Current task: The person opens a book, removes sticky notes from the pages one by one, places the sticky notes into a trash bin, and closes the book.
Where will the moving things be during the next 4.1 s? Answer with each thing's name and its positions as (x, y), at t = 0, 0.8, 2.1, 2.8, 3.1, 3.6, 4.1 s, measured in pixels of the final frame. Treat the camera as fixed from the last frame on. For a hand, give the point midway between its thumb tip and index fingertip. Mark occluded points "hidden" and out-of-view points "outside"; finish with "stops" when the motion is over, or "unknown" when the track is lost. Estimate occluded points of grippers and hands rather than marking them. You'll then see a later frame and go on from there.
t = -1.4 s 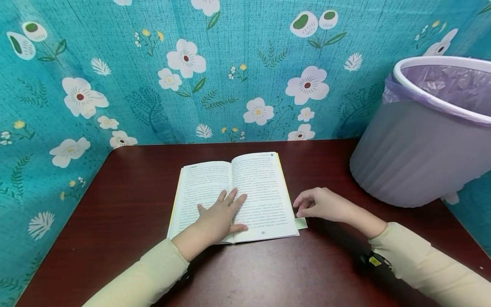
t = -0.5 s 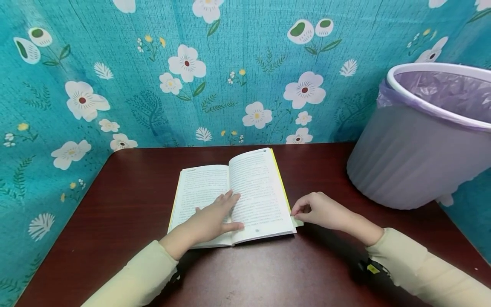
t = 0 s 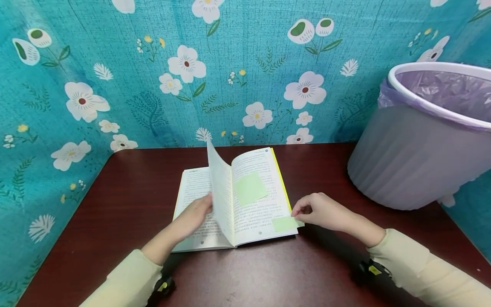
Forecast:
narrow green sticky note: (288, 223) (286, 224) (290, 230) (291, 231) (293, 235) (305, 203) (327, 184)
left hand: (220, 192) (185, 174) (250, 214) stops
right hand: (299, 219) (298, 220) (302, 229) (305, 233) (308, 238) (324, 207) (344, 179)

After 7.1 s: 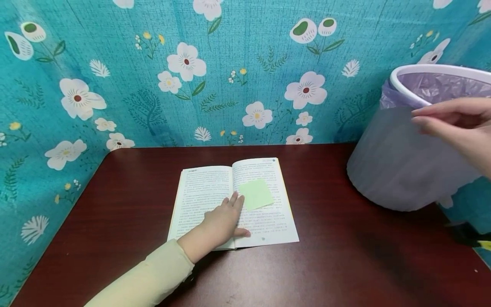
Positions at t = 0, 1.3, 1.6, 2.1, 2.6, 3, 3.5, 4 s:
square green sticky note: (256, 194) (256, 194) (256, 193) (255, 192) (255, 191) (254, 186) (257, 182) (268, 171)
right hand: (421, 115) (262, 204) (259, 209) (256, 206) (261, 199) (267, 192) (270, 189) (287, 179)

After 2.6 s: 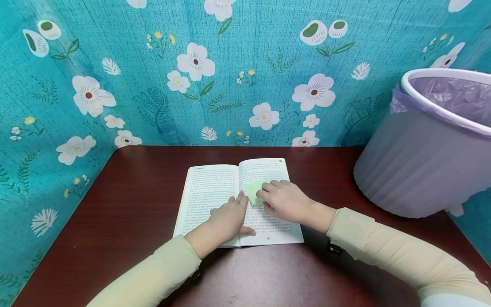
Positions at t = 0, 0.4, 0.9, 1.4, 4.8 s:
square green sticky note: (261, 192) (260, 187) (263, 183) (274, 173) hidden
right hand: (266, 200) (272, 193) (276, 191) (293, 181) unknown

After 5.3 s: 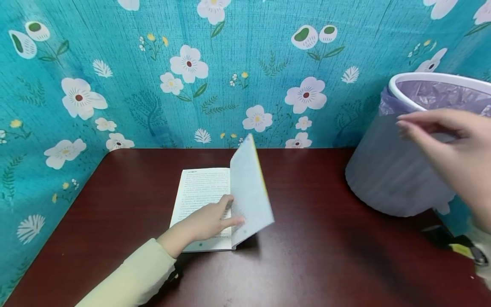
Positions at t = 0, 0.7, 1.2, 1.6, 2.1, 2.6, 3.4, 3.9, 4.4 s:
yellow and white paperback book: (229, 203) (204, 201) (202, 207) (203, 208) (210, 206) (236, 203) (241, 198) (295, 190) hidden
left hand: (241, 208) (200, 200) (181, 225) (181, 224) (188, 221) (215, 217) (220, 218) (229, 206) (226, 208)
right hand: (406, 119) (340, 170) (300, 188) (296, 198) (274, 199) (268, 199) (263, 188) (305, 174) unknown

